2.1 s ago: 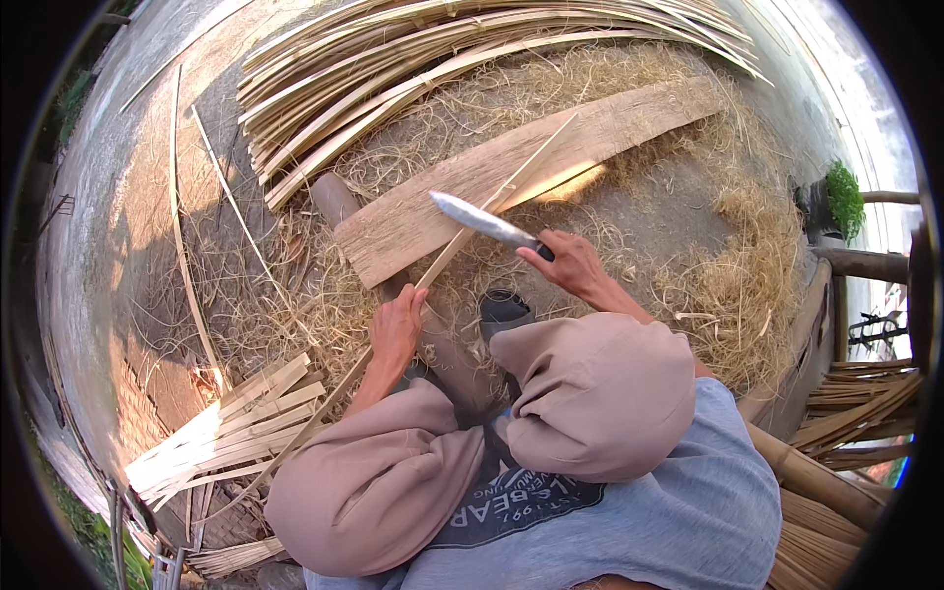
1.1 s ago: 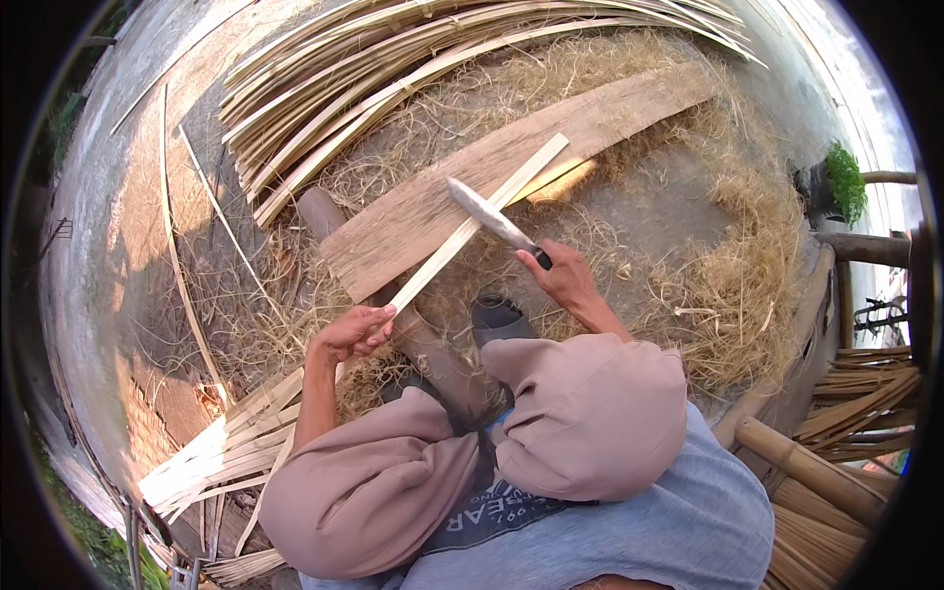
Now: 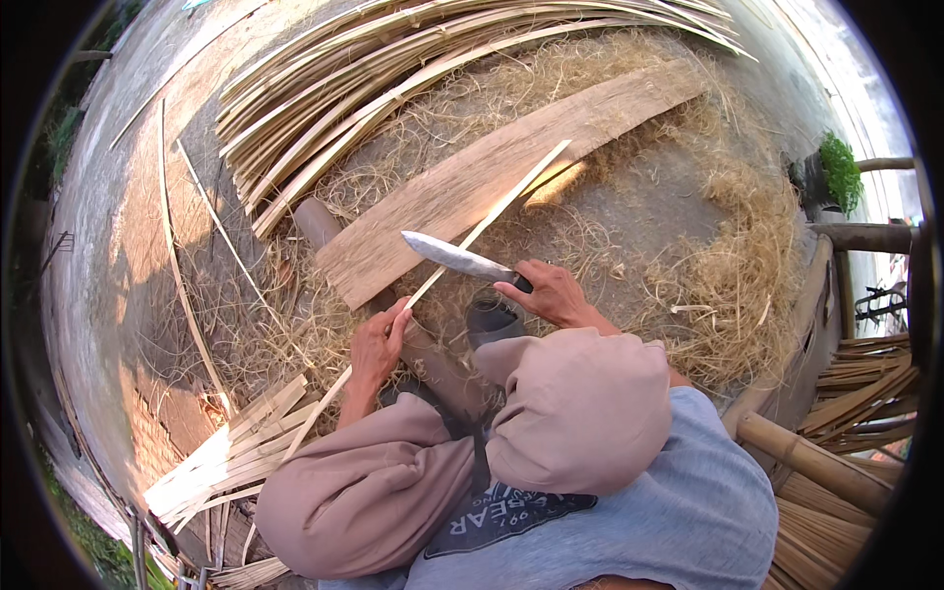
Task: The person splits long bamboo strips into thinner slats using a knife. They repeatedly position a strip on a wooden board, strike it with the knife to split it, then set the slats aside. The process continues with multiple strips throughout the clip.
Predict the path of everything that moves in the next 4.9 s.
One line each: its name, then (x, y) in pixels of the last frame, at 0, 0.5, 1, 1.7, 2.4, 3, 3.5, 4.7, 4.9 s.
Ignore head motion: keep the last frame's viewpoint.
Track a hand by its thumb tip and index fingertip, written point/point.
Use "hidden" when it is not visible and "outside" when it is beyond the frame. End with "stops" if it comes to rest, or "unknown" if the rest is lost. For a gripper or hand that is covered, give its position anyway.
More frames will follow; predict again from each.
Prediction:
black-handled knife: (466, 261) (487, 234) (500, 196) (506, 177) (542, 143) (459, 233) (592, 135) (595, 135) (558, 155)
long flat bamboo strip: (419, 294) (421, 291) (411, 276) (403, 309) (385, 318) (398, 291) (397, 299) (399, 314) (390, 311)
left hand: (408, 315)/(406, 301) (405, 312)/(405, 300) (393, 289)/(394, 303) (394, 309)/(398, 325) (372, 340)/(371, 351) (386, 315)/(374, 327) (333, 394)/(329, 402) (325, 440)/(317, 417) (330, 402)/(315, 376)
right hand: (506, 275)/(531, 275) (515, 263)/(541, 265) (520, 227)/(547, 240) (532, 206)/(558, 214) (557, 168)/(581, 183) (490, 258)/(521, 258) (592, 144)/(608, 169) (597, 146)/(616, 170) (563, 176)/(583, 196)

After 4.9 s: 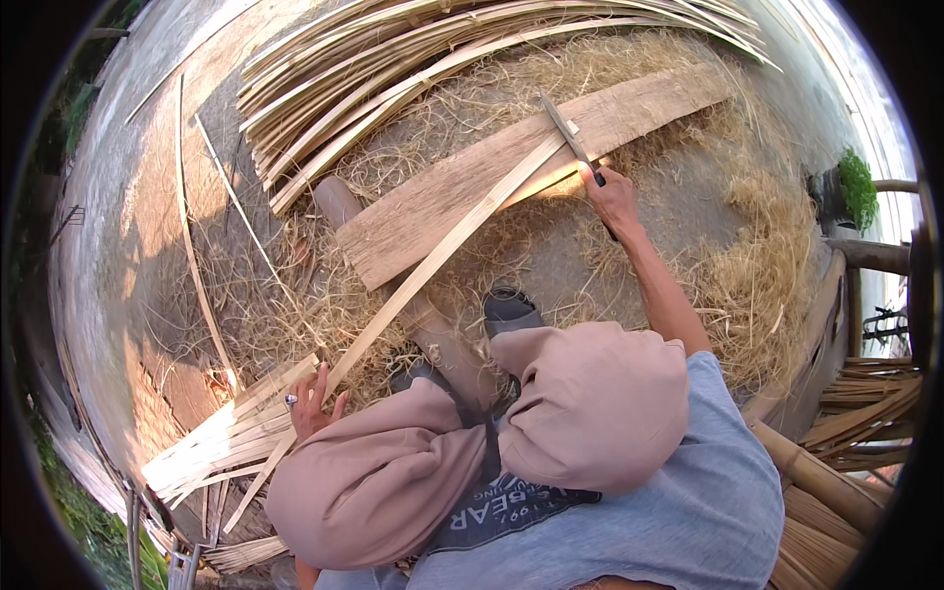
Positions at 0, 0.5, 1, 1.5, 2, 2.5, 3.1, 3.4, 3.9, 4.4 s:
black-handled knife: (575, 147) (575, 170) (569, 160) (585, 183) (585, 183) (585, 183) (585, 183) (585, 183) (585, 183) (583, 168)
long flat bamboo strip: (401, 298) (422, 286) (402, 301) (309, 364) (246, 422) (235, 426) (241, 455) (244, 476) (251, 463) (240, 467)
left hand: (338, 389)/(324, 363) (420, 300)/(411, 275) (403, 317)/(391, 296) (294, 397)/(280, 370) (376, 293)/(377, 291) (336, 341)/(364, 341) (353, 349)/(359, 332) (331, 388)/(342, 375) (303, 430)/(309, 423) (276, 329)/(289, 339)
right hand: (579, 168)/(598, 189) (567, 195)/(587, 217) (586, 187)/(608, 208) (471, 204)/(487, 212) (382, 274)/(405, 273) (381, 267)/(406, 267) (397, 303)/(423, 303) (393, 337)/(409, 333) (408, 302)/(426, 307) (595, 180)/(617, 166)

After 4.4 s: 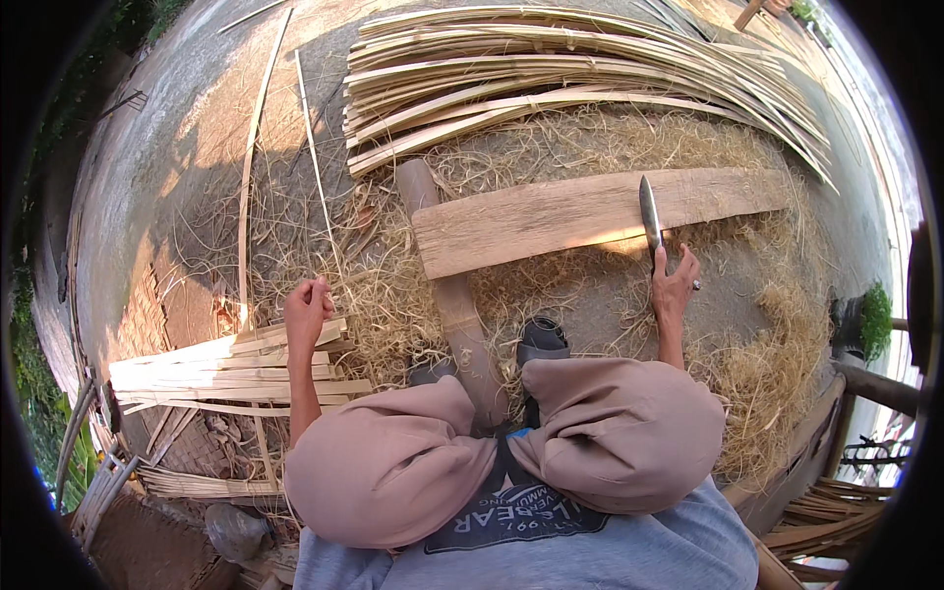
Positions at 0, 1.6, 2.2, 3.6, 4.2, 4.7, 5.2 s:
black-handled knife: (653, 236) (673, 231) (667, 230) (645, 245) stops
left hand: (320, 277)/(328, 292) (324, 263)/(322, 268) (237, 159)/(241, 158) (446, 89)/(440, 67) (428, 70)/(402, 39) (447, 85)/(419, 73) (428, 65)/(409, 60)
right hand: (660, 250)/(681, 245) (664, 276)/(679, 270) (662, 276)/(679, 270) (640, 290)/(656, 286) stops

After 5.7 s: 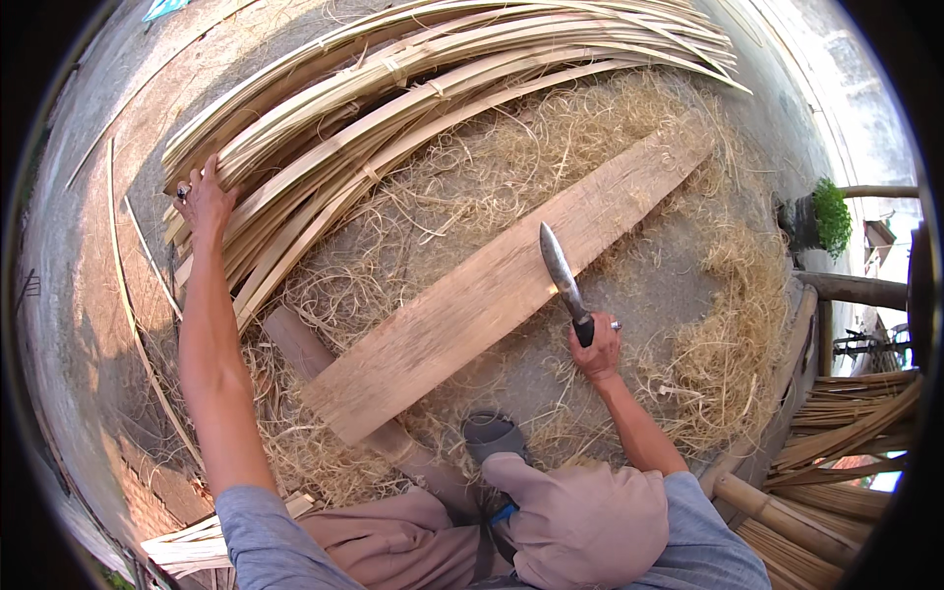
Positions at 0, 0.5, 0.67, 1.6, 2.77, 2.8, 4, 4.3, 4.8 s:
black-handled knife: (566, 285) (564, 283) (570, 280) (704, 412) (584, 347) (584, 350) (582, 372) stops
bundle of bamboo strips: (406, 66) (445, 126) (482, 242) (532, 351) (451, 311) (446, 312) (437, 278) (441, 283) (442, 286)
thin bamboo tie: (395, 69) (500, 98) (529, 188) (482, 342) (434, 316) (429, 314) (422, 284) (425, 293) (416, 305)
left hand: (238, 190)/(211, 157) (230, 338)/(173, 294) (249, 469)/(191, 442) (274, 455)/(247, 421) (327, 494)/(342, 484) (328, 492)/(344, 484) (417, 305)/(415, 293) (420, 317)/(413, 313) (413, 317)/(401, 316)
right hand: (572, 330)/(589, 317) (567, 322)/(583, 308) (567, 318)/(583, 304) (663, 370)/(656, 373) (540, 330)/(562, 306) (530, 327)/(549, 301) (469, 243)/(456, 221) (473, 254)/(465, 235) (482, 264)/(469, 242)

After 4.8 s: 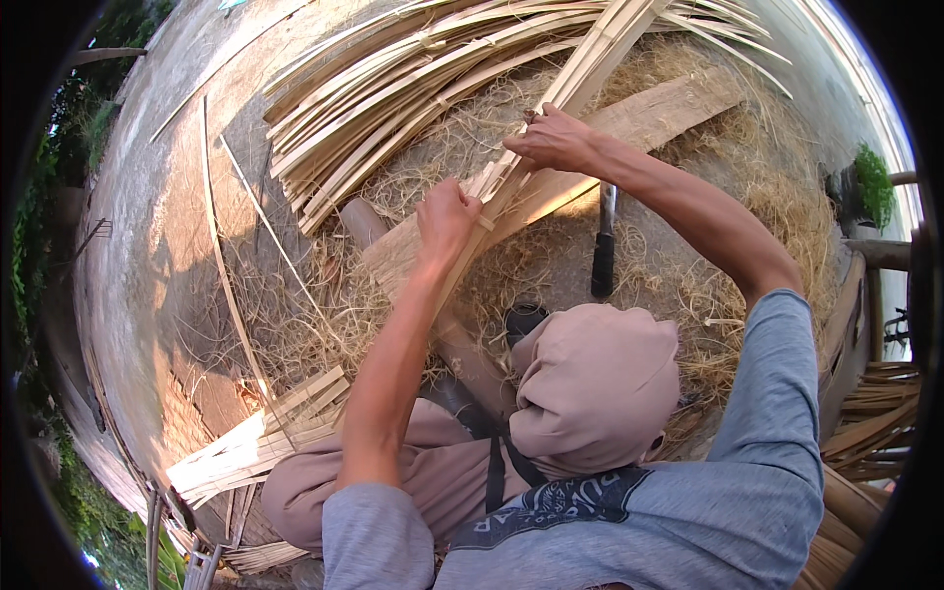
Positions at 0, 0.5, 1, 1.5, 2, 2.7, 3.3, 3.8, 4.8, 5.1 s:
bundle of bamboo strips: (499, 180) (498, 184) (488, 187) (492, 185) (476, 202) (468, 221) (460, 144) (459, 124) (502, 128) (502, 128)
thin bamboo tie: (479, 217) (465, 207) (464, 216) (481, 224) (470, 205) (496, 194) (546, 160) (489, 155) (645, 120) (462, 212)
left hand: (473, 200)/(463, 201) (463, 194)/(450, 199) (444, 194)/(428, 204) (480, 227)/(479, 238) (407, 397)/(372, 351) (381, 385)/(342, 336) (309, 395)/(269, 356) (316, 396)/(283, 371) (400, 283)/(360, 214) (454, 283)/(455, 257)
right hand: (532, 164)/(521, 146) (527, 170)/(517, 149) (518, 171)/(506, 149) (484, 223)/(476, 243) (494, 179)/(490, 173) (476, 213)/(477, 195) (553, 137)/(539, 145) (520, 84)/(483, 71) (636, 111)/(603, 111) (450, 186)/(427, 194)

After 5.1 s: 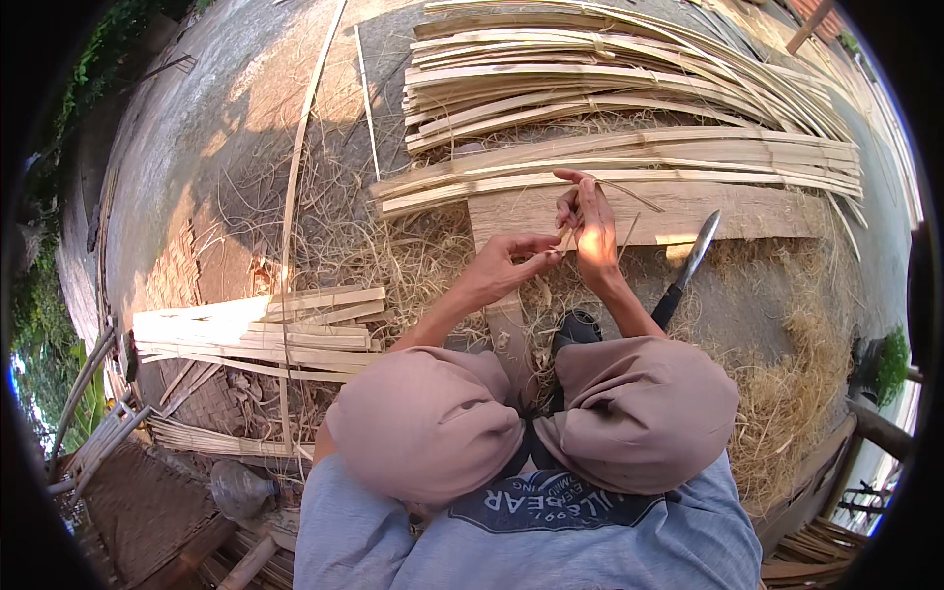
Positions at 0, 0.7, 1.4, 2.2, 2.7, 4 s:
black-handled knife: (686, 273) (686, 273) (686, 273) (687, 276) (687, 316) (556, 276)
thin bamboo tie: (587, 206) (491, 276) hidden hidden hidden hidden
long flat bamboo strip: hidden hidden hidden (622, 173) (619, 166) (616, 225)
left hand: (551, 263)/(555, 242) (402, 290)/(452, 315) (273, 359)/(269, 351) (420, 217)/(414, 202) (439, 181)/(429, 163) (489, 272)/(467, 293)
right hand: (594, 179)/(562, 175) (549, 217)/(514, 234) (553, 262)/(537, 282) (656, 304)/(681, 303) (675, 342)/(689, 340) (596, 300)/(611, 312)

